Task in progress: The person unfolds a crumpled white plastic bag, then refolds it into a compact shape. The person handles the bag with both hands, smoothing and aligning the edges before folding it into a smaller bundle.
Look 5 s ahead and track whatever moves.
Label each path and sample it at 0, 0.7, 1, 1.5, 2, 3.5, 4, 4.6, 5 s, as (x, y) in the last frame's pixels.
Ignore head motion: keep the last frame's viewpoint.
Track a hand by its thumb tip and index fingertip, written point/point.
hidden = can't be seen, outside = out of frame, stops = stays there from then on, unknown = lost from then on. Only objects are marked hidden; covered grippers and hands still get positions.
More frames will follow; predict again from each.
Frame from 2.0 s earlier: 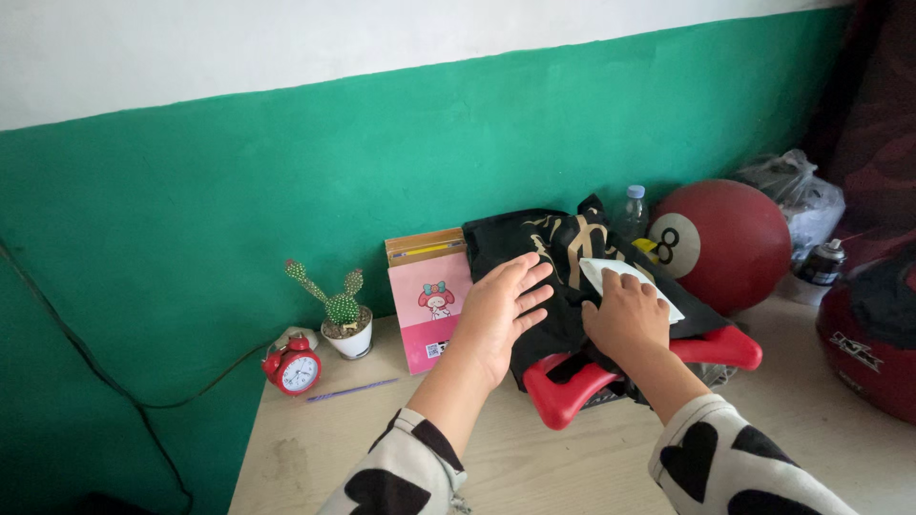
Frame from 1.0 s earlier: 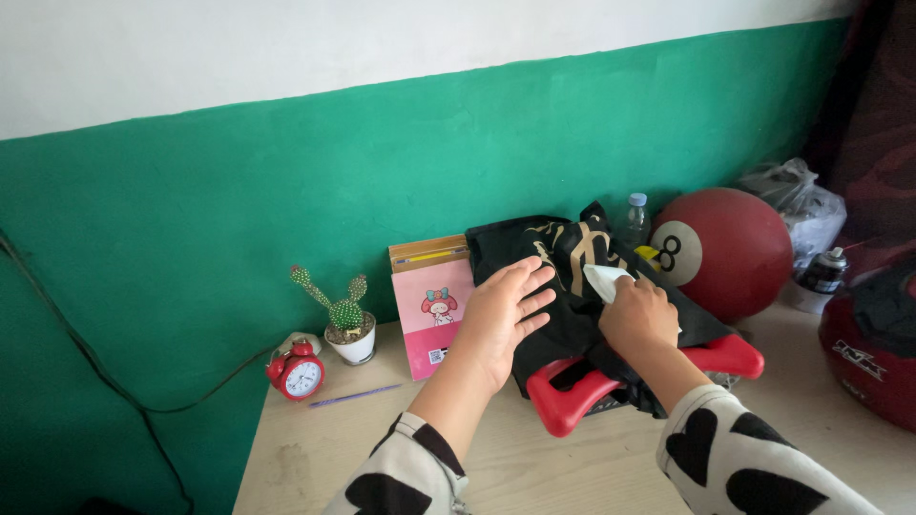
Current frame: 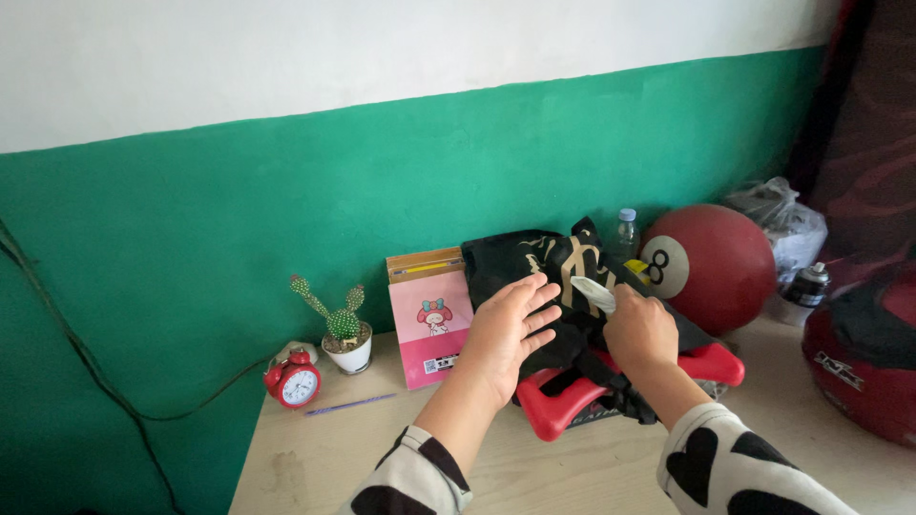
white plastic bag: (595, 295) (601, 289) (604, 285) (615, 278) (624, 273) (648, 287) (636, 292) (623, 300) (620, 303)
left hand: (528, 283)/(546, 278) (542, 277)/(558, 273) (548, 275)/(564, 271) (554, 270)/(571, 267) (560, 270)/(577, 267) (568, 296)/(585, 288) (556, 303)/(575, 294) (535, 315)/(559, 299) (526, 315)/(552, 300)
right hand: (618, 314)/(620, 305) (625, 306)/(624, 289) (629, 298)/(626, 284) (643, 291)/(637, 277) (652, 284)/(643, 270) (680, 305)/(670, 287) (669, 309)/(660, 290) (656, 319)/(647, 299) (653, 323)/(647, 298)

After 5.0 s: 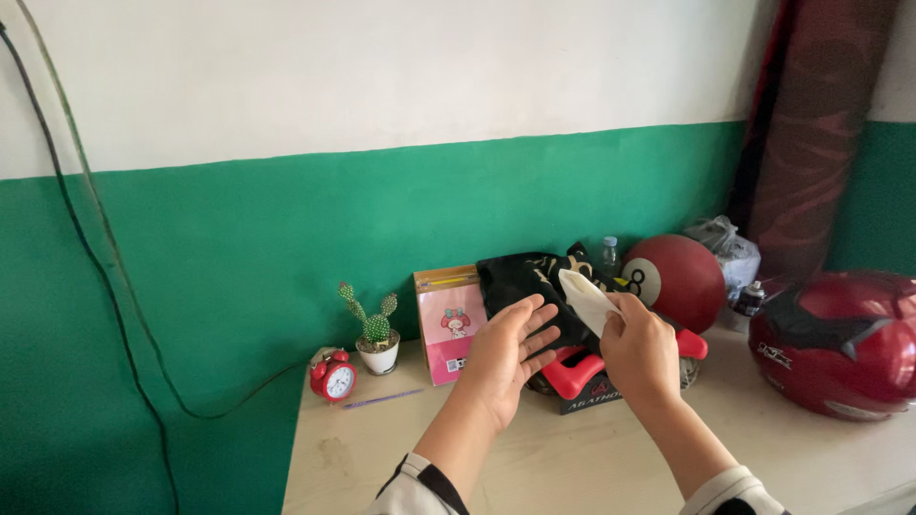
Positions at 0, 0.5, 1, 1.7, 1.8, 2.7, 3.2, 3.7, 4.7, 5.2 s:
white plastic bag: (590, 302) (587, 302) (577, 319) (559, 348) (556, 352) (498, 397) (467, 435) (431, 473) outside outside
left hand: (524, 303)/(541, 298) (516, 310)/(534, 302) (496, 335)/(518, 325) (467, 372)/(495, 359) (464, 378)/(492, 362) (395, 432)/(434, 406) (355, 478)/(403, 447) outside/(369, 482) outside outside
right hand: (613, 314)/(609, 298) (614, 313)/(607, 295) (606, 334)/(598, 315) (591, 366)/(584, 342) (589, 373)/(582, 346) (530, 413)/(526, 384) (499, 453)/(500, 422) (464, 490)/(467, 455) outside outside

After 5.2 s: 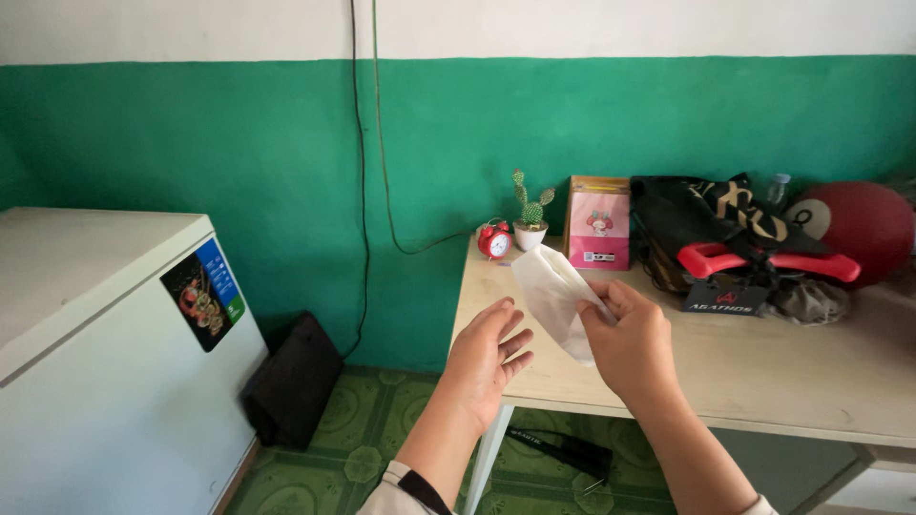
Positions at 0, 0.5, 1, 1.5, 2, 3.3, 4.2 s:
white plastic bag: (558, 302) (527, 317) (491, 340) (482, 350) (471, 374) (454, 448) (466, 471)
left hand: (502, 309)/(514, 299) (471, 336)/(483, 326) (439, 363)/(455, 352) (436, 366)/(453, 357) (424, 380)/(445, 374) (428, 452)/(443, 448) (442, 474)/(453, 470)
right hand: (583, 302)/(582, 291) (550, 318)/(548, 309) (516, 340)/(510, 328) (506, 351)/(501, 342) (494, 377)/(491, 367) (469, 449)/(466, 439) (479, 475)/(479, 465)

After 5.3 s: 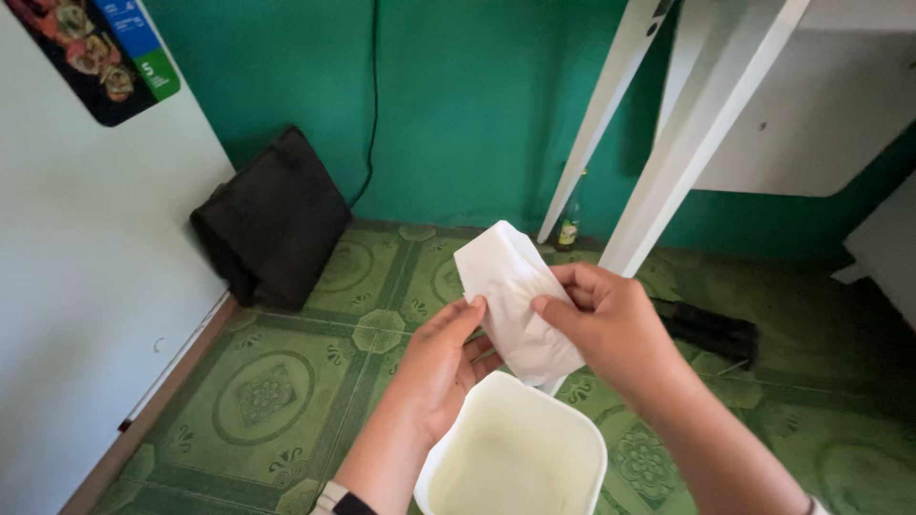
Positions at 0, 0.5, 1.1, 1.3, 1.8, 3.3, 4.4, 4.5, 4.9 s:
left hand: (477, 301)/(493, 303) (476, 295)/(490, 293) (480, 292)/(494, 288) (487, 294)/(497, 291) (492, 295)/(494, 289) (490, 258)/(503, 273) (514, 283)/(506, 258) (514, 282)/(511, 259) (504, 276)/(502, 256)
right hand: (538, 302)/(533, 286) (527, 301)/(522, 283) (527, 300)/(527, 289) (527, 305)/(525, 295) (527, 295)/(523, 296) (530, 283)/(519, 288) (549, 278)/(538, 276) (552, 274)/(543, 272) (559, 271)/(546, 265)

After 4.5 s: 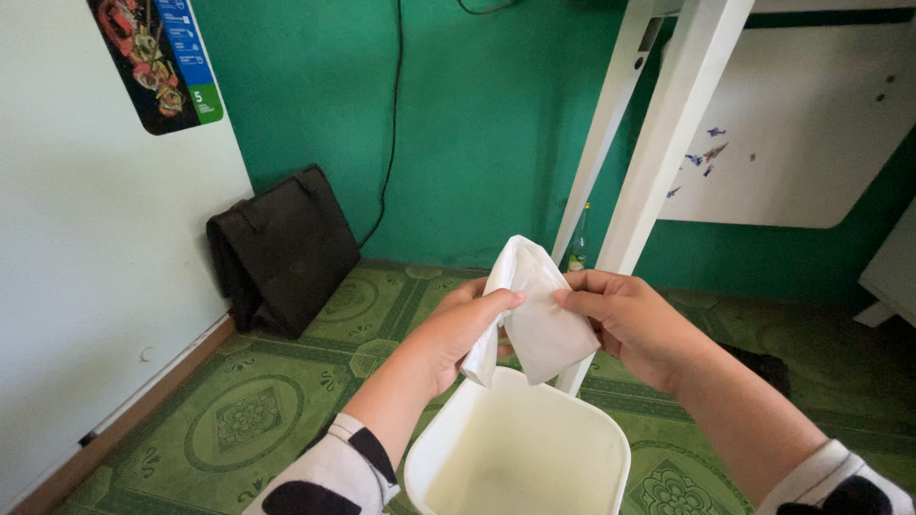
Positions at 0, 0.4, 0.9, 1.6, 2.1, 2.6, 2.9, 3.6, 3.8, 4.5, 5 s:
white plastic bag: (531, 309) (534, 307) (533, 304) (537, 301) (538, 297) (546, 299) (552, 300) (539, 278) (532, 273) (523, 264) (520, 261)
left hand: (521, 295)/(517, 283) (512, 291)/(509, 280) (502, 296)/(509, 280) (493, 312)/(498, 281) (497, 289)/(497, 291) (499, 282)/(501, 293) (502, 285)/(496, 304) (488, 273)/(494, 282) (483, 270)/(490, 276) (482, 256)/(489, 263) (481, 252)/(490, 260)
right hand: (557, 291)/(549, 293) (564, 288)/(551, 286) (569, 283)/(556, 282) (572, 271)/(558, 272) (577, 265)/(559, 262) (593, 248)/(576, 255) (603, 239)/(586, 249) (612, 223)/(614, 224) (610, 227)/(622, 209) (605, 235)/(629, 176) (587, 240)/(607, 171)

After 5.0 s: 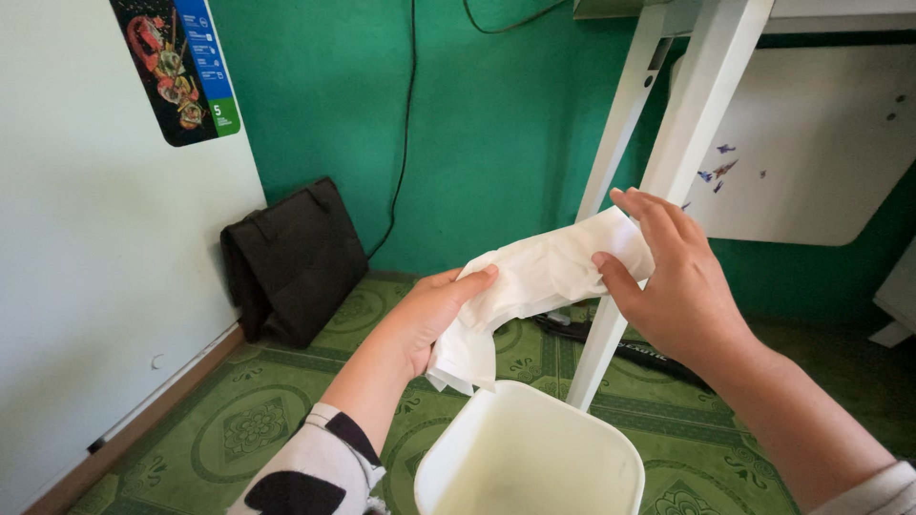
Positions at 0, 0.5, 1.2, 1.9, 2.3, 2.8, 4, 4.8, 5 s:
white plastic bag: (532, 280) (529, 274) (517, 279) (521, 278) (523, 280) (530, 277) (546, 267) (554, 256) (555, 255)
left hand: (493, 271)/(502, 279) (491, 265)/(501, 279) (491, 254)/(510, 279) (483, 238)/(519, 271) (481, 240)/(520, 272) (473, 236)/(521, 271) (494, 252)/(523, 276) (490, 251)/(518, 271) (488, 254)/(514, 272)
right hand: (599, 261)/(618, 194) (574, 270)/(603, 211) (570, 300)/(585, 210) (596, 284)/(598, 220) (608, 269)/(616, 231) (620, 261)/(624, 239) (624, 247)/(627, 250) (628, 229)/(623, 258) (629, 232)/(623, 250)

